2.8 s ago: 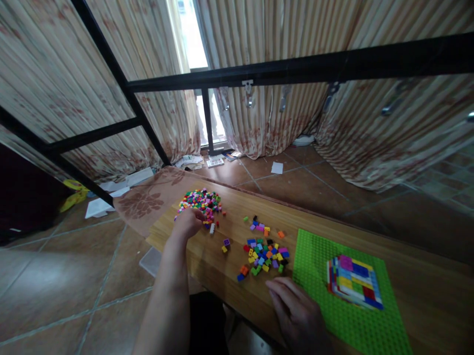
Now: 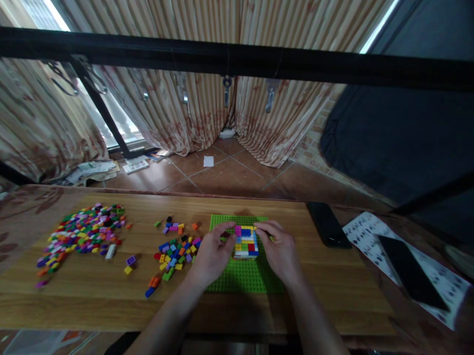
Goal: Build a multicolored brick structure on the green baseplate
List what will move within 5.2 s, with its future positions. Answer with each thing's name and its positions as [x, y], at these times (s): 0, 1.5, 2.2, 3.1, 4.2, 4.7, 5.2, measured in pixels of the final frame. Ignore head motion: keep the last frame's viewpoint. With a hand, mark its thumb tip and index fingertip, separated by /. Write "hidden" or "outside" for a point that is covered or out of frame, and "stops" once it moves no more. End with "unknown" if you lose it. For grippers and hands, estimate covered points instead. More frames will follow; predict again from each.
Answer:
orange square brick: [196, 226] [196, 226] [196, 226] [196, 226] [211, 221] [249, 234] [255, 236]
left hand: [236, 235]/[237, 226] [237, 237]/[240, 229] [232, 233]/[239, 229] [181, 237]/[187, 237] [212, 226]/[216, 224] [250, 242]/[254, 235] [233, 230]/[236, 223]
right hand: [258, 229]/[251, 227] [251, 231]/[250, 228] [251, 225]/[247, 226] [271, 219]/[266, 223] [268, 221]/[266, 219] [249, 241]/[248, 232] [258, 240]/[255, 233]

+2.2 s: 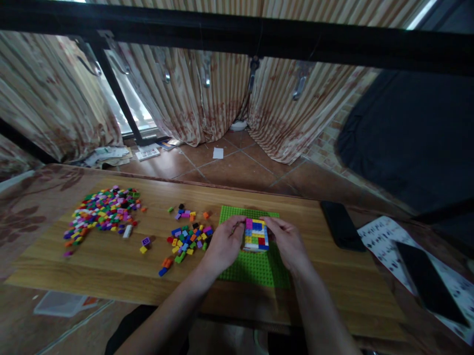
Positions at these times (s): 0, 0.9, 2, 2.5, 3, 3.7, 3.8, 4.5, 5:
orange square brick: [207, 214] [207, 214] [223, 210] [262, 226] stops
left hand: [243, 224]/[251, 221] [193, 223]/[198, 224] [224, 215]/[228, 214] [263, 234]/[267, 227] [245, 221]/[247, 215] [249, 224]/[252, 222] stops
right hand: [264, 217]/[258, 219] [284, 213]/[279, 217] [282, 214]/[279, 213] [262, 233]/[261, 224] [270, 233]/[267, 226] [264, 231]/[266, 222] [264, 232]/[266, 222] [264, 221]/[262, 218] [263, 223]/[260, 220]

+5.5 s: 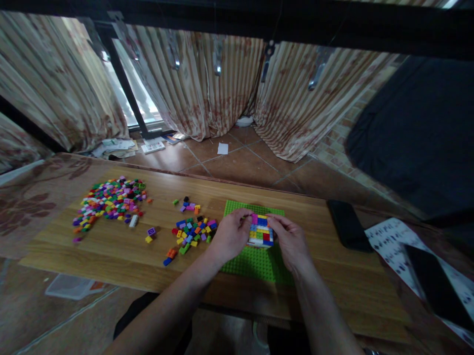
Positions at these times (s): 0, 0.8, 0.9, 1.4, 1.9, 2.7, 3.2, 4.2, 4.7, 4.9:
small orange brick: hidden hidden hidden hidden hidden hidden hidden [207, 216] [233, 219] [244, 221]
left hand: [251, 218]/[257, 217] [249, 215]/[256, 216] [249, 217]/[257, 217] [238, 210]/[244, 210] [211, 206]/[214, 210] [196, 233]/[199, 229] [223, 213]/[226, 216] [202, 220]/[206, 221] [231, 223]/[234, 224] [242, 222]/[249, 224]
right hand: [267, 217]/[265, 217] [270, 216]/[266, 217] [270, 216]/[266, 217] [274, 215]/[269, 216] [258, 242]/[270, 207] [258, 242]/[267, 208] [273, 229]/[278, 213] [277, 223]/[275, 219] [276, 222]/[272, 218] [281, 220]/[277, 216]

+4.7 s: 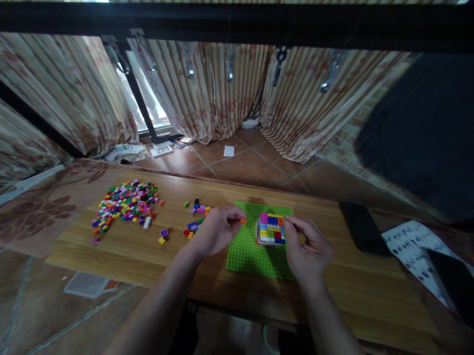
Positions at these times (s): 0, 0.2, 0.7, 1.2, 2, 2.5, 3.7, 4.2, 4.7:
small orange brick: [244, 221] [256, 222] [264, 224] stops
left hand: [242, 224]/[246, 225] [254, 224]/[260, 225] [261, 225]/[270, 226] [261, 225]/[270, 227] [268, 222]/[264, 221] [269, 221]/[262, 222] [206, 229]/[211, 228] stops
right hand: [288, 224]/[284, 219] [293, 221]/[289, 218] [296, 220]/[291, 217] [272, 222]/[274, 212] [269, 223]/[273, 212] [268, 221]/[272, 212] [286, 218]/[286, 214] stops

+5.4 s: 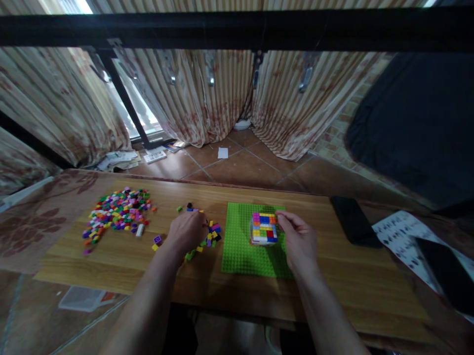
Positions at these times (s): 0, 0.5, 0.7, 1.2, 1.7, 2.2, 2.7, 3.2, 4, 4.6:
orange brick: hidden hidden [206, 218] [238, 228] [259, 229] stops
left hand: [202, 228]/[202, 233] [199, 222]/[201, 223] [207, 220]/[207, 221] [242, 226]/[241, 221] [258, 228]/[257, 221] [252, 223]/[251, 224] [257, 226]/[256, 227] [258, 225]/[257, 226] [261, 223]/[255, 224] [255, 219]/[252, 228]
right hand: [279, 215]/[276, 213] [279, 215]/[277, 213] [279, 215]/[277, 213] [257, 238]/[252, 223] [263, 232]/[258, 230] [261, 230]/[256, 228] [259, 228]/[258, 222] [263, 222]/[268, 210] [260, 221]/[267, 211] [274, 216]/[273, 212]

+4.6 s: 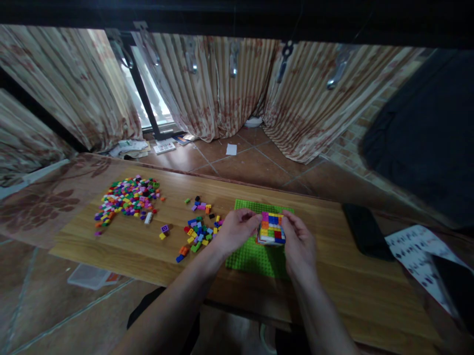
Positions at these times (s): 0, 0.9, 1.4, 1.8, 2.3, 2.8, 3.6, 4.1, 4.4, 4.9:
small light blue brick: hidden hidden hidden hidden [246, 231] [261, 235] [271, 225] [277, 227] [273, 227] [272, 225]
left hand: [264, 217]/[260, 226] [225, 215]/[228, 219] [203, 232]/[211, 231] [206, 230]/[210, 230] [246, 236]/[245, 237] [264, 241]/[260, 243] [260, 222]/[260, 226] [260, 224]/[261, 228] stops

